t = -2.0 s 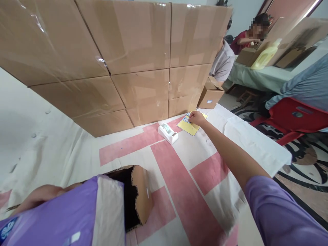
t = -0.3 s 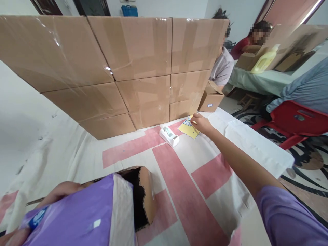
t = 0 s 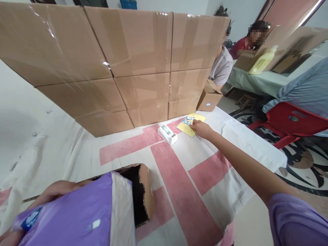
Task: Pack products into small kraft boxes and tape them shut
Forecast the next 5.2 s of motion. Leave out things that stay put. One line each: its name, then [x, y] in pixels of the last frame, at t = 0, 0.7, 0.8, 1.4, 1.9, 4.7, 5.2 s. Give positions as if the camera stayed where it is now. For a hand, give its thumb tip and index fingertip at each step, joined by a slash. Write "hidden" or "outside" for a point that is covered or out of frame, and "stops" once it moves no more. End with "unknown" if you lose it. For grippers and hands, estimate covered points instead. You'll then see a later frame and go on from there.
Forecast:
purple soft plastic pack: hidden [77, 220] [74, 225] [45, 215] [65, 216] hidden hidden
small kraft box: [123, 195] [123, 195] [123, 195] [112, 194] [111, 194] [97, 211] [111, 205]
right hand: [195, 128]/[191, 129] [128, 204]/[108, 194] [128, 203]/[117, 202] [139, 209]/[146, 212] [139, 214]/[147, 218] [140, 211]/[150, 215] [154, 197]/[159, 207]

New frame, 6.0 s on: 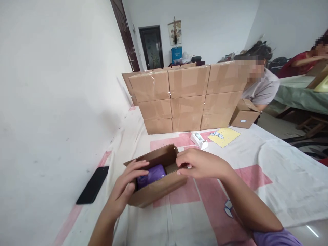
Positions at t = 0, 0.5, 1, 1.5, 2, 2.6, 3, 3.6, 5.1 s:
purple soft plastic pack: [151, 176] [151, 176] [163, 174] hidden hidden hidden hidden hidden hidden
small kraft box: [156, 178] [153, 179] [164, 181] [166, 177] [164, 173] stops
small blue-bordered white label: [228, 204] [228, 204] [228, 204] [230, 208] [233, 212] [236, 193] [228, 160] hidden hidden
left hand: [134, 183]/[148, 175] [146, 195]/[148, 185] [147, 173]/[147, 155] [163, 189]/[159, 170] [165, 191]/[160, 170] [165, 193]/[159, 170] [165, 190]/[159, 167] [165, 184]/[160, 162] [165, 183]/[160, 164]
right hand: [181, 172]/[188, 173] [178, 172]/[174, 158] [183, 186]/[189, 164] [208, 176]/[202, 172] [232, 214]/[228, 212] [232, 187]/[234, 190] [229, 161]/[229, 157] [221, 137]/[221, 139] [220, 135]/[225, 134]

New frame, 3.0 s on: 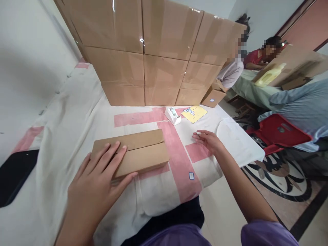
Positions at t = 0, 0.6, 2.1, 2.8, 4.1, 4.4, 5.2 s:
left hand: [132, 170]/[125, 145] [133, 164]/[127, 138] [133, 162]/[126, 141] [134, 164]/[126, 144] [134, 161]/[127, 140] stops
right hand: [198, 134]/[198, 131] [193, 113]/[192, 115] [192, 111]/[197, 110] [173, 115]/[176, 113] [179, 114]/[180, 117] [179, 116]/[180, 117] [179, 117]/[182, 120]

